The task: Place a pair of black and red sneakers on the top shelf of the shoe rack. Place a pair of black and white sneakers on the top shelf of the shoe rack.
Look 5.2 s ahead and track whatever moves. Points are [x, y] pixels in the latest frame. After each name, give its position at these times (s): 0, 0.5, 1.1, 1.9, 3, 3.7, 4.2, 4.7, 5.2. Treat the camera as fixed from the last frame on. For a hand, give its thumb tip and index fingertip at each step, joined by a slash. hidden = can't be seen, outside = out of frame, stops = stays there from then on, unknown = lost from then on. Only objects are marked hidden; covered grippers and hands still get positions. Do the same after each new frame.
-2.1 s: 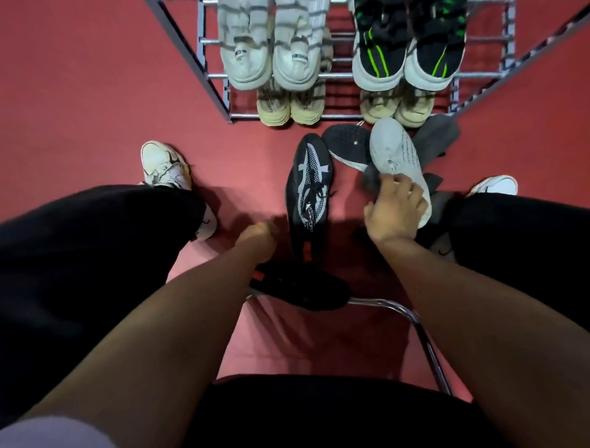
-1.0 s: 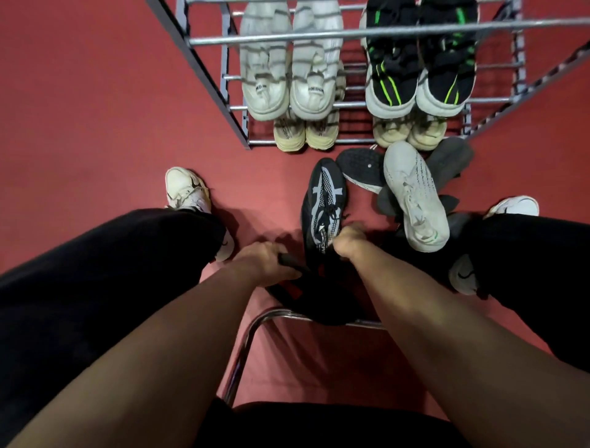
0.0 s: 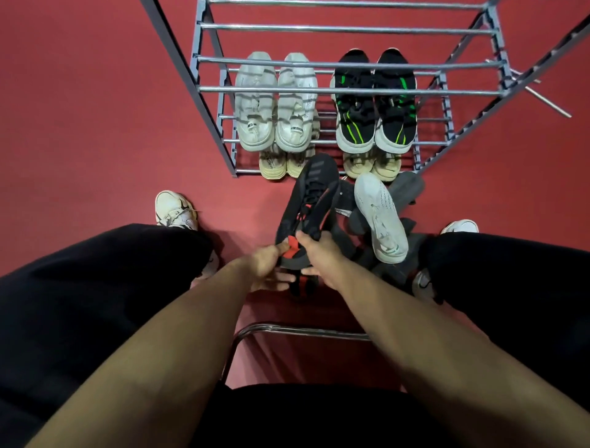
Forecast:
black and red sneaker: [309, 208] [336, 238] [334, 235] [379, 176] [304, 38] [302, 96] stops
black and red sneaker: [302, 285] [300, 245] [299, 247] [285, 187] [253, 47] [243, 97] stops
black and white patterned sneaker: [337, 215] [322, 229] stops
black and white patterned sneaker: hidden hidden hidden hidden hidden hidden [399, 228] [399, 228] [350, 255]
white knit sneaker: [381, 217] [381, 217] [381, 217] [381, 217] [381, 217] [381, 215] [368, 220] [280, 250] [260, 247]
left hand: [290, 240]/[295, 256] [298, 266]/[289, 266] [290, 267]/[286, 267] [261, 211]/[254, 199] [226, 57]/[226, 67] [323, 219]/[331, 213] [347, 232]/[337, 230] [281, 254]/[267, 249] [305, 249]/[304, 234]
right hand: [298, 231]/[304, 236] [344, 268]/[347, 264] [342, 268]/[350, 264] [385, 212]/[388, 204] [319, 67]/[327, 69] [387, 235]/[401, 232] [364, 244]/[384, 239] [370, 259]/[359, 244] [357, 263]/[359, 251]

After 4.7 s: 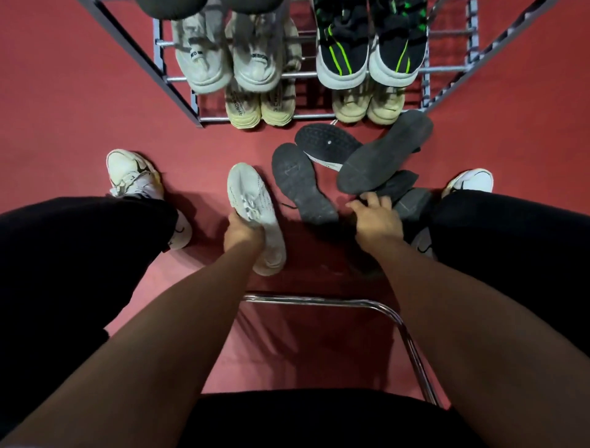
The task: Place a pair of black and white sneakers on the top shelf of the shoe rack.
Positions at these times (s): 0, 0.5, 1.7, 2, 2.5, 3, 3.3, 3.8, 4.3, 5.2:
black and white patterned sneaker: [304, 185] [304, 185] [287, 182] [289, 182] [306, 209] [312, 201] [307, 210] [309, 210] [324, 180] outside
black and white patterned sneaker: [395, 187] [336, 221] [352, 212] [340, 207] [350, 210] [279, 216] [255, 219] [259, 216] [249, 187] outside
white knit sneaker: [256, 217] [234, 214] stops
left hand: [256, 223]/[240, 216] [281, 217]/[281, 198] [306, 217]/[287, 229] [291, 225]/[275, 217] [292, 228]/[290, 229] [270, 245]/[270, 236] [252, 249]/[250, 239] [260, 246]/[257, 238] [248, 217]/[244, 219] outside/[374, 11]
right hand: [360, 225]/[348, 206] [344, 232]/[346, 218] [366, 221]/[365, 217] [338, 228]/[345, 226] [356, 213]/[358, 221] [310, 214]/[308, 224] [306, 245]/[316, 250] [310, 237]/[325, 235] [336, 206]/[344, 178] outside

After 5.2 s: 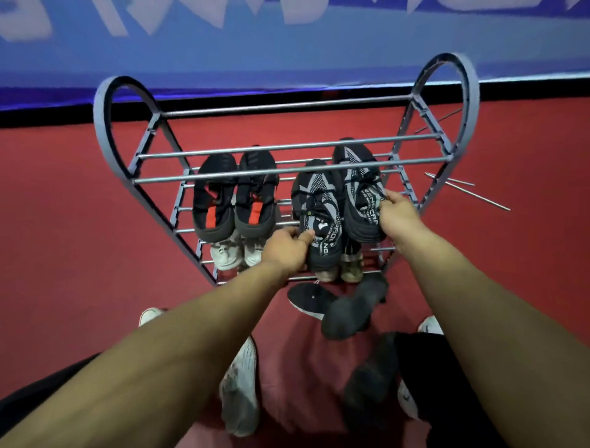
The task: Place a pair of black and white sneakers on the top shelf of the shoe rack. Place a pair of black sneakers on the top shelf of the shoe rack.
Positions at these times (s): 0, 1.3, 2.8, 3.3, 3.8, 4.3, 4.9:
black and white patterned sneaker: [360, 191] [352, 184] [351, 209] stops
black and white patterned sneaker: [319, 214] [313, 188] [302, 225] stops
black sneaker with orange marks: [371, 383] [371, 383] [371, 383] [366, 361] [300, 367] [273, 347] [270, 341]
left hand: [314, 228]/[312, 239] [308, 232]/[299, 208] [300, 350]/[307, 346] [286, 345]/[289, 342] [286, 379]/[291, 342] [275, 361]/[273, 359] [273, 352]/[267, 355]
right hand: [382, 200]/[378, 189] [371, 201]/[376, 189] [350, 385]/[383, 395] [339, 379]/[379, 392] [298, 342]/[308, 373] [356, 346]/[349, 309] [353, 336]/[342, 294]

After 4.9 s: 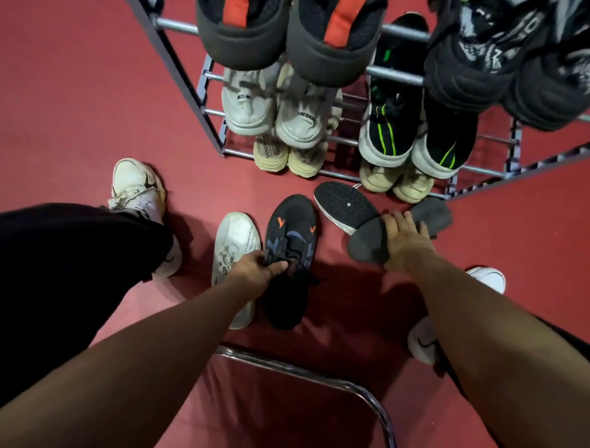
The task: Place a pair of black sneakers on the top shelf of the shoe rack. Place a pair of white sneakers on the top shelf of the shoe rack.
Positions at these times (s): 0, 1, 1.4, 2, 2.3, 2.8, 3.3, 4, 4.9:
black sneaker with orange marks: [290, 259] [264, 278] [272, 273] [258, 283] hidden outside outside outside outside
black sneaker with orange marks: [398, 231] [314, 289] [318, 286] [391, 287] hidden outside outside outside outside
white knit sneaker: [346, 206] [346, 206] [346, 206] [346, 206] [346, 206] [346, 206] [346, 206] [346, 206] [318, 245]
left hand: [286, 266]/[277, 264] [251, 283]/[248, 282] [258, 271]/[253, 277] [232, 255]/[237, 271] unknown
right hand: [386, 269]/[389, 214] [312, 304]/[313, 307] [314, 323]/[312, 312] [411, 379]/[408, 353] unknown

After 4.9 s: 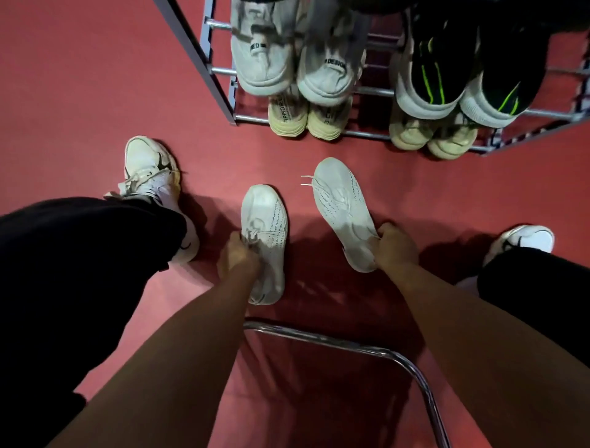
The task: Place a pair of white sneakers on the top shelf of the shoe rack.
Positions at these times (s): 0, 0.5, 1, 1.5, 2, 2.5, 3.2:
white knit sneaker: [264, 243] [323, 275] [343, 251] [342, 248] [390, 229] outside hidden
white knit sneaker: [346, 214] [366, 216] [280, 213] [279, 222] [309, 234] hidden hidden
left hand: [255, 243]/[248, 243] [333, 250]/[332, 241] [279, 247]/[269, 240] [280, 263]/[277, 252] [293, 277]/[278, 223] outside/[400, 253] unknown
right hand: [372, 235]/[378, 237] [379, 248]/[385, 256] [333, 258]/[329, 262] [328, 282]/[335, 285] [416, 277]/[422, 231] unknown

